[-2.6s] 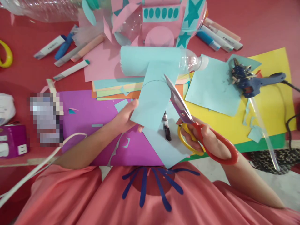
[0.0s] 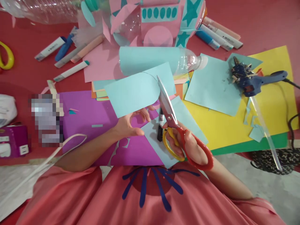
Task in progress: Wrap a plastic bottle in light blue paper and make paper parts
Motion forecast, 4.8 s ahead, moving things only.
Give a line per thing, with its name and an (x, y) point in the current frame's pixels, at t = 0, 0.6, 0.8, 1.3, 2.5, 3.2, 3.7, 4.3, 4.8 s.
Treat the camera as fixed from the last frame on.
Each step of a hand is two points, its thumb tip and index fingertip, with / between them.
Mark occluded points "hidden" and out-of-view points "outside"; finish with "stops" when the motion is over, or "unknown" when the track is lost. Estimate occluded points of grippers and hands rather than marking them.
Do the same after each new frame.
scissors with red and yellow handles: (177, 128) (172, 130) (174, 129) (175, 128) (178, 129) (179, 129) (182, 129) (185, 130) (192, 110)
light blue paper piece with rounded end: (136, 93) (131, 99) (132, 102) (132, 102) (132, 100) (131, 98) (131, 94) (132, 92) (132, 90)
left hand: (142, 135)/(147, 118) (138, 103)/(142, 117) (144, 106)/(144, 121) (143, 106)/(145, 122) (146, 107)/(139, 122) (145, 107)/(139, 120) (143, 106)/(138, 116) (141, 105)/(135, 113) (139, 103)/(136, 113)
right hand: (187, 129)/(162, 130) (188, 132)/(160, 134) (196, 131)/(160, 134) (190, 131)/(161, 131) (198, 133)/(165, 135) (194, 133)/(166, 133) (194, 136)/(170, 133) (196, 136)/(173, 134) unknown

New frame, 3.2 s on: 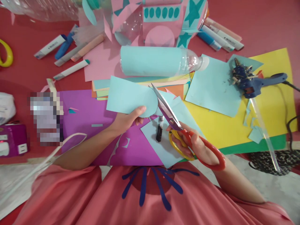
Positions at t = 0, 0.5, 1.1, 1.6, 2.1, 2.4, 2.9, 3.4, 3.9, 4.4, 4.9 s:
scissors with red and yellow handles: (180, 130) (183, 130) (185, 130) (192, 111) (197, 98) (202, 99) stops
light blue paper piece with rounded end: (131, 98) (132, 94) (133, 91) (133, 89) (134, 87) (148, 100) (149, 94) (151, 99) (153, 103) (158, 102) (150, 87)
left hand: (146, 107)/(139, 120) (144, 106)/(138, 116) (142, 105)/(136, 113) (140, 103)/(137, 113) (143, 102)/(138, 111) (152, 115)/(144, 118) (145, 96)/(135, 102) (146, 95)/(132, 103) (148, 98)/(134, 107) (148, 100)/(136, 107) (146, 102)/(137, 89)
right hand: (195, 134)/(166, 133) (195, 137)/(170, 133) (197, 137)/(173, 135) unknown

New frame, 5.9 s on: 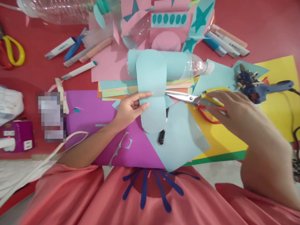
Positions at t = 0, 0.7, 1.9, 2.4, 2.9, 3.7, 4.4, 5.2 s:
scissors with red and yellow handles: (199, 101) (199, 101) (209, 115) (206, 114) (204, 114) (204, 113) (196, 113) (196, 114)
light blue paper piece with rounded end: (152, 94) (151, 93) (155, 99) (156, 100) stops
left hand: (149, 105)/(152, 96) (148, 105)/(153, 95) (147, 111)/(154, 99) (148, 113)/(156, 101) stops
right hand: (208, 107)/(202, 100) (209, 110)/(196, 96) (202, 128)/(203, 111) (196, 125)/(197, 110) (193, 125)/(195, 112) (196, 124)/(196, 112) (186, 123)/(187, 112) (187, 122)/(188, 112)

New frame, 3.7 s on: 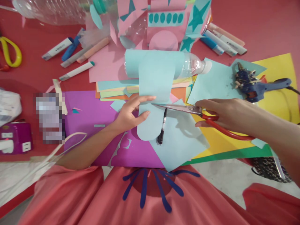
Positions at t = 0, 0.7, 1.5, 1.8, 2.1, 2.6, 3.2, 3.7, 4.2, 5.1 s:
scissors with red and yellow handles: (202, 112) (194, 113) (194, 113) (193, 113) (190, 112) (189, 112) (203, 103) (206, 94) (209, 93) (209, 93)
light blue paper piece with rounded end: (154, 101) (154, 102) (155, 102) (154, 103) (154, 103) (154, 103) (146, 112) (143, 108) (146, 126) (137, 132)
light blue paper piece with rounded end: hidden hidden hidden hidden hidden hidden (136, 66) (138, 71) (160, 96) (162, 115)
plastic bottle wrapped in light blue paper: (172, 63) (172, 63) (172, 63) (172, 63) (172, 63) (172, 63) (172, 63) (172, 63) (167, 41) (168, 53)
left hand: (148, 112)/(154, 100) (148, 113)/(154, 98) (148, 113)/(155, 99) (149, 114)/(155, 98) (149, 114)/(155, 98) (148, 114)/(155, 99) (141, 99)/(139, 86) (131, 90)/(135, 91) (144, 109)/(151, 103) (145, 104)/(147, 93)
right hand: (194, 123)/(195, 111) (184, 122)/(186, 111) (185, 121)/(186, 111) (184, 121)/(183, 109) (182, 121)/(181, 110) (180, 123)/(181, 111) (200, 108)/(200, 102) (206, 99)/(199, 92) (174, 82)/(165, 64) (173, 85)/(163, 73)

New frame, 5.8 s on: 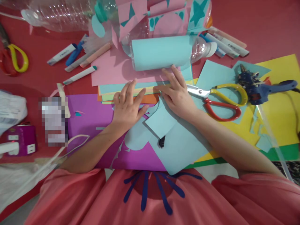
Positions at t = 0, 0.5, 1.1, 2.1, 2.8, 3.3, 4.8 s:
light blue paper piece with rounded end: (161, 120) (161, 120) (161, 120) (161, 120) (161, 120) (161, 120) (193, 114)
plastic bottle wrapped in light blue paper: (169, 52) (172, 64) stops
pale yellow paper sheet: hidden hidden hidden (128, 86) (120, 85) (118, 80) (124, 107)
large light blue paper sheet: (180, 141) (180, 141) (180, 141) (180, 141) (180, 141) (180, 141) (196, 143)
left hand: (148, 106)/(145, 91) (147, 105)/(146, 92) (147, 104)/(142, 87) (145, 105)/(145, 91) (148, 89)/(151, 88) (148, 87)/(149, 90) (126, 125)/(139, 121)
right hand: (165, 92)/(152, 90) (165, 92)/(152, 91) (165, 91)/(152, 87) (165, 91)/(152, 83) (166, 85)/(152, 82) (170, 83)/(155, 80) (195, 118)/(194, 104)

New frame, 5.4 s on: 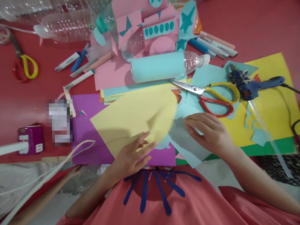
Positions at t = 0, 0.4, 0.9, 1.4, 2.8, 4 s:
light blue paper piece with rounded end: (163, 143) (163, 143) (163, 143) (166, 124) (160, 93) (150, 96)
pale yellow paper sheet: (136, 119) (140, 122) (129, 146) (127, 136) (124, 137) (127, 137)
left hand: (145, 151)/(154, 141) (132, 132)/(136, 122) (124, 122)/(119, 108) (108, 111)/(113, 109) (147, 131)/(146, 124) (158, 133)/(160, 112)
right hand: (187, 127)/(181, 127) (175, 127)/(179, 128) (165, 156)/(163, 161) (165, 127)/(170, 123) (169, 83)/(164, 81) (198, 105)/(195, 105)

